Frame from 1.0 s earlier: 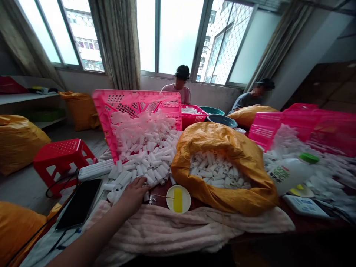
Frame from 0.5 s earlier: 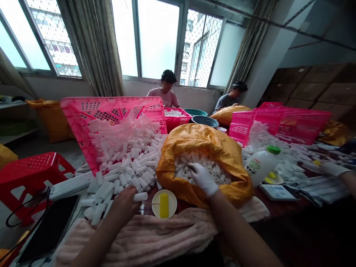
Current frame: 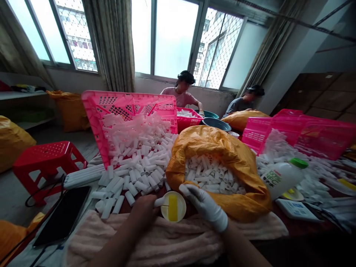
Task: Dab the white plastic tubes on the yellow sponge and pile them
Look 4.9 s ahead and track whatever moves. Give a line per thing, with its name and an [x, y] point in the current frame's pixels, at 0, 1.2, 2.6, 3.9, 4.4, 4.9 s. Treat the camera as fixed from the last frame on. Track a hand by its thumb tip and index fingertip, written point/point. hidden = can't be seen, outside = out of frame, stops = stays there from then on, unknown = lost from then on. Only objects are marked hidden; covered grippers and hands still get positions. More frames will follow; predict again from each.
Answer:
white plastic tube: [159, 202] [160, 202] [159, 202] [201, 252] hidden hidden
white plastic tube: [184, 190] [176, 200] [170, 215] [214, 250] hidden hidden
left hand: [157, 205]/[155, 206] [156, 205]/[155, 206] [156, 206]/[155, 206] outside/[194, 246] [126, 200]/[133, 198] [154, 206]/[154, 206]
right hand: [187, 188]/[181, 186] [182, 201]/[175, 197] [178, 220]/[171, 222] [220, 242]/[216, 237] [269, 254]/[264, 248] [202, 173]/[203, 172]

